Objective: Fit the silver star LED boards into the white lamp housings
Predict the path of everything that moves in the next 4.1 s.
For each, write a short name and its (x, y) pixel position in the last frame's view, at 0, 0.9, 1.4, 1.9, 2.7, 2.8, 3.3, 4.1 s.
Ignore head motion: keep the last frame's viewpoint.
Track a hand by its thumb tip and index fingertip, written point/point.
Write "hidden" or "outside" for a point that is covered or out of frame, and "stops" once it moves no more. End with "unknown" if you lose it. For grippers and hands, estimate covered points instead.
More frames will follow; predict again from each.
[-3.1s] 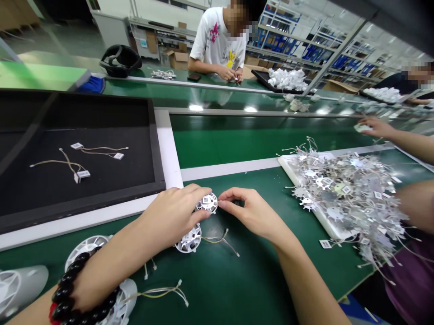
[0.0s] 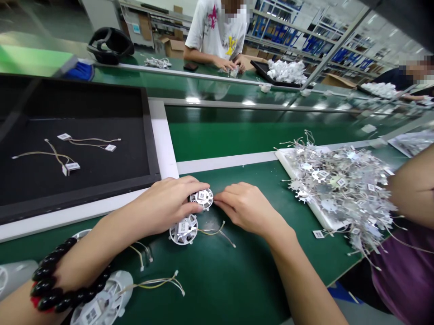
white lamp housing with LED board: (201, 199) (211, 209) (209, 207) (200, 197) (196, 196) stops
left hand: (200, 203)/(208, 188) (213, 210)/(223, 195) (212, 214)/(226, 198) (200, 210)/(216, 182) (260, 226)/(254, 185) (258, 224)/(253, 186) (254, 242)/(250, 193) (177, 171)/(188, 130)
right hand: (216, 200)/(216, 205) (236, 200)/(230, 211) (237, 203)/(229, 206) (238, 178)/(232, 185) (265, 189)/(251, 166) (267, 187)/(253, 168) (268, 189)/(249, 182) (243, 182)/(233, 159)

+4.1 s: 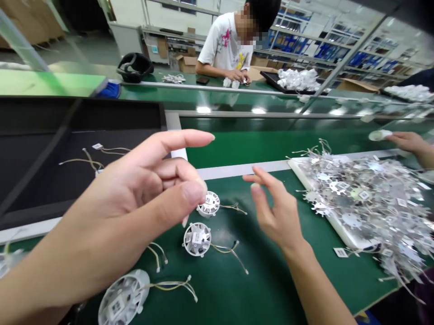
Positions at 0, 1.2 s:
white lamp housing with LED board: (208, 204) (231, 228)
white lamp housing with LED board: (197, 239) (230, 265)
white lamp housing with LED board: (124, 298) (185, 285)
left hand: (201, 181)/(208, 146) (164, 287)/(193, 265)
right hand: (256, 191)/(246, 169) (232, 278)/(212, 244)

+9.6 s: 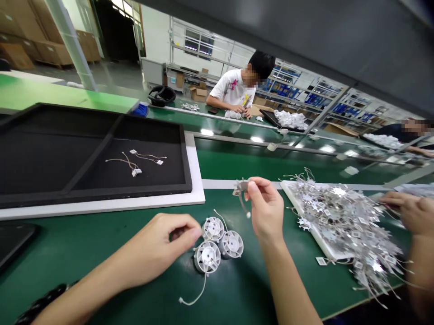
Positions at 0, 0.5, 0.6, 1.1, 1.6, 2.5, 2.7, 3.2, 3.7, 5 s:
silver star LED board: (241, 188) (215, 195) (218, 188) (217, 186) (219, 183) (224, 199) (221, 198) (219, 197) (221, 193) (217, 194)
left hand: (203, 224)/(198, 241) (224, 198)/(227, 189) (220, 192)/(226, 188) (219, 186)/(226, 189) (213, 184)/(227, 189) (225, 193)/(233, 188) (225, 180)/(229, 183) (222, 193)/(225, 184) (224, 184)/(221, 176) (222, 185)/(223, 185)
right hand: (248, 184)/(247, 184) (228, 207)/(218, 206) (235, 201)/(231, 194) (236, 190)/(236, 182) (227, 203)/(222, 199) (233, 192)/(228, 200) (233, 194)/(230, 207) (226, 197)/(219, 194) (227, 195)/(224, 199) (218, 198)/(216, 198)

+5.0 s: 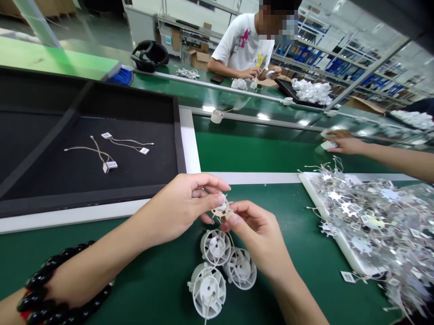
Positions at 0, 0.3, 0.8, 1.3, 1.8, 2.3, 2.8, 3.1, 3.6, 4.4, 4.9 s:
silver star LED board: (222, 208) (227, 204) (224, 207) (228, 207) (226, 205) (230, 203) (235, 203) (220, 181) (234, 208) (235, 214) (232, 208)
left hand: (231, 196)/(230, 193) (237, 202)/(233, 203) (238, 194)/(230, 205) (245, 201)/(234, 205) (228, 196)/(231, 194) (227, 199)/(232, 201) (226, 195)/(236, 199) (210, 178)/(221, 178) (236, 203)/(236, 198) (240, 212)/(237, 205) (240, 208)/(233, 200)
right hand: (223, 214)/(220, 213) (230, 212)/(227, 210) (228, 222)/(226, 207) (229, 219)/(230, 194) (230, 214)/(223, 218) (241, 215)/(230, 213) (249, 212)/(238, 213) (243, 201)/(239, 194) (240, 219)/(227, 208) (241, 217)/(233, 237) (235, 211)/(232, 221)

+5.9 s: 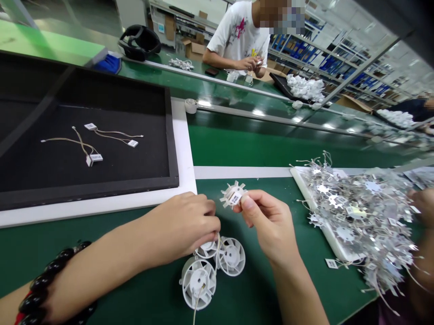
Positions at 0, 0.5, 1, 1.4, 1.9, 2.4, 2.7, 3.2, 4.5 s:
white lamp housing: (231, 256) (224, 222) (225, 195) stops
white lamp housing: (207, 244) (207, 244) (207, 244) (207, 244) (199, 239) (198, 238) (174, 243) (163, 240) (155, 244)
silver star LED board: (234, 195) (223, 218) (228, 202) (232, 201) (222, 213) (205, 214) (194, 223) (197, 222) (174, 238)
left hand: (212, 230)/(209, 235) (201, 202)/(198, 217) (207, 206)/(206, 188) (211, 239)/(221, 194) (194, 254)/(219, 219) (199, 252)/(193, 237) (172, 257)/(178, 244) (159, 258)/(166, 234) (170, 256)/(181, 224)
right hand: (238, 197)/(235, 206) (226, 214)/(226, 229) (234, 199)/(230, 212) (239, 199)/(233, 213) (230, 208)/(226, 223) (212, 208)/(210, 224) (200, 216)/(200, 235) (200, 216)/(202, 231) (176, 239)/(191, 248)

